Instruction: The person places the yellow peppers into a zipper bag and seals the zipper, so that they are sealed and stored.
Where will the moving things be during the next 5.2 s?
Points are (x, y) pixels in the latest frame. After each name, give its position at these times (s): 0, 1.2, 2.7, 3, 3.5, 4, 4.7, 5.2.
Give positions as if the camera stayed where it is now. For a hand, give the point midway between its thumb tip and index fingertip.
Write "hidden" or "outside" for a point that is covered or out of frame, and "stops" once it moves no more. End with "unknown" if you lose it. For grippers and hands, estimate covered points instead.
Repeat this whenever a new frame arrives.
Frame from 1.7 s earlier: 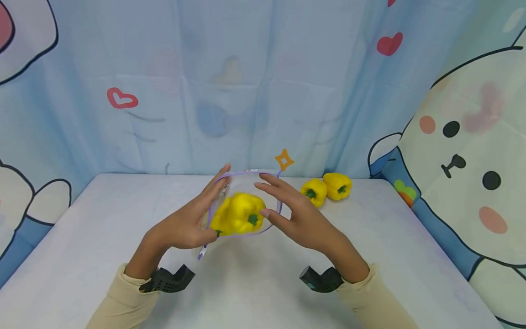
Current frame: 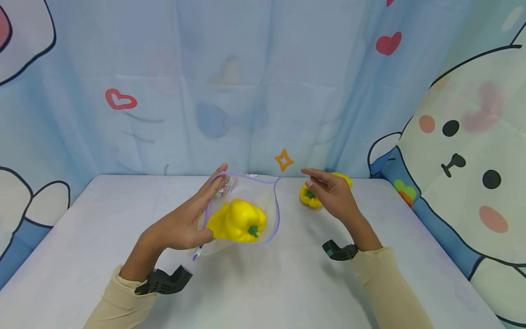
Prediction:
yellow bell pepper: (311, 196) (311, 196) (301, 195) (302, 196) (302, 198) (301, 191) (293, 183) (293, 179)
right hand: (319, 177) (333, 180) (318, 193) (319, 190) (319, 192) (321, 185) (315, 178) (316, 175)

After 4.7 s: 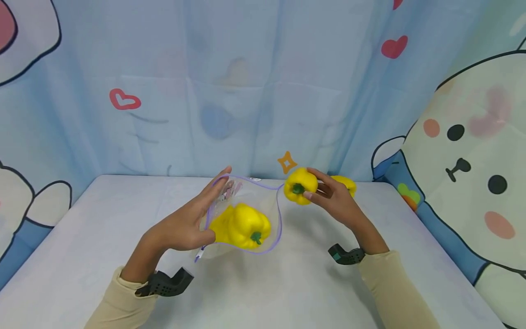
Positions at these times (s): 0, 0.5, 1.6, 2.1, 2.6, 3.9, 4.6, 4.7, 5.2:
yellow bell pepper: (250, 226) (250, 227) (252, 230) (244, 233) hidden (255, 246) (252, 244) (252, 241) (254, 245)
yellow bell pepper: (301, 186) (301, 182) (288, 197) (274, 217) (263, 228) (252, 222) (247, 214) (248, 211) (240, 228)
left hand: (237, 200) (238, 201) (239, 202) (240, 201) (239, 201) (247, 208) stops
right hand: (320, 181) (322, 178) (313, 193) (297, 212) (284, 224) (272, 220) (270, 214) (272, 212) (267, 218)

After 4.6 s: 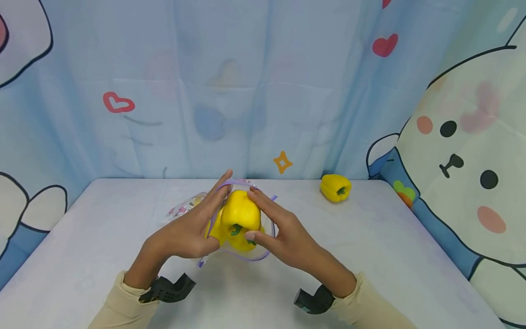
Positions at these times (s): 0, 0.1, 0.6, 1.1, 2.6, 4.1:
yellow bell pepper: (246, 243) (245, 240) (248, 245) (250, 250) (255, 237) (243, 235)
yellow bell pepper: (241, 214) (241, 211) (234, 228) (236, 232) (231, 226) (217, 232)
yellow bell pepper: (217, 230) (218, 229) hidden hidden hidden (217, 212)
left hand: (242, 207) (242, 207) (241, 204) (244, 207) (246, 205) (233, 200)
right hand: (264, 213) (265, 211) (260, 217) (258, 218) (252, 226) (283, 199)

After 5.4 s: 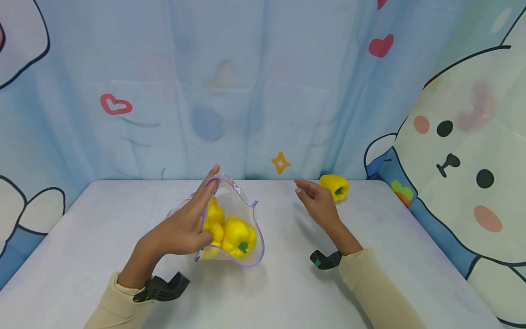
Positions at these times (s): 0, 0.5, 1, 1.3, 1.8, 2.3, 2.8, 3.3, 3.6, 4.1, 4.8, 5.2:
yellow bell pepper: (335, 187) (335, 187) (335, 187) (333, 188) (333, 187) (329, 189) (317, 183) (303, 182) (294, 184) (286, 186) (278, 194) (265, 207)
left hand: (230, 201) (231, 201) (232, 202) (232, 202) (233, 202) (232, 202) (233, 202) (234, 203) stops
right hand: (310, 184) (332, 176) (352, 175) (350, 180) (350, 184) (346, 184) (335, 179) (323, 178) (315, 180) (307, 182) (300, 192) (289, 204)

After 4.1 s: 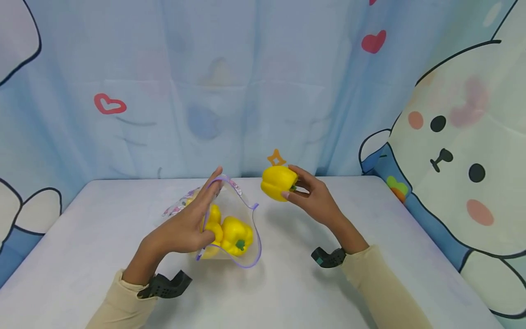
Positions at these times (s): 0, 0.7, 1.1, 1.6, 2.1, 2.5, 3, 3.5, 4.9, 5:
yellow bell pepper: (279, 183) (269, 190) (256, 203) (240, 218) (234, 218) (228, 216) (233, 207) stops
right hand: (301, 179) (294, 189) (283, 201) (267, 214) (259, 216) (255, 215) (254, 209) stops

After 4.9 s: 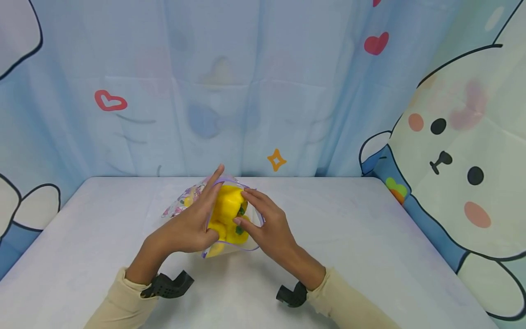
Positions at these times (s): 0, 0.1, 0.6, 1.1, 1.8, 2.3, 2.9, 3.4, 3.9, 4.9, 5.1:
clear zipper bag with purple seal: (222, 217) (222, 216) (222, 217) (222, 217) (223, 217) (223, 218) (223, 220) (227, 217) (231, 217) (238, 201) (237, 199)
yellow bell pepper: (237, 234) (237, 234) (237, 234) (237, 234) (235, 230) (235, 233) (234, 234) (231, 225) (236, 222) (237, 200) (236, 197)
yellow bell pepper: (217, 233) (217, 233) (218, 234) (217, 234) (213, 233) (212, 235) (212, 236) (206, 231) (209, 235) (204, 208) (202, 202)
yellow bell pepper: (229, 205) (229, 205) (230, 205) (229, 204) (224, 201) (224, 204) (225, 204) (232, 200) (240, 198) (254, 207) (257, 209)
left hand: (237, 201) (237, 201) (239, 204) (239, 203) (234, 200) (235, 200) (232, 199) (234, 201) (239, 218) (219, 193) (216, 189)
right hand: (254, 206) (254, 205) (254, 206) (254, 206) (273, 192) (268, 199) (269, 204) (278, 196) (293, 186) (309, 176) (312, 175)

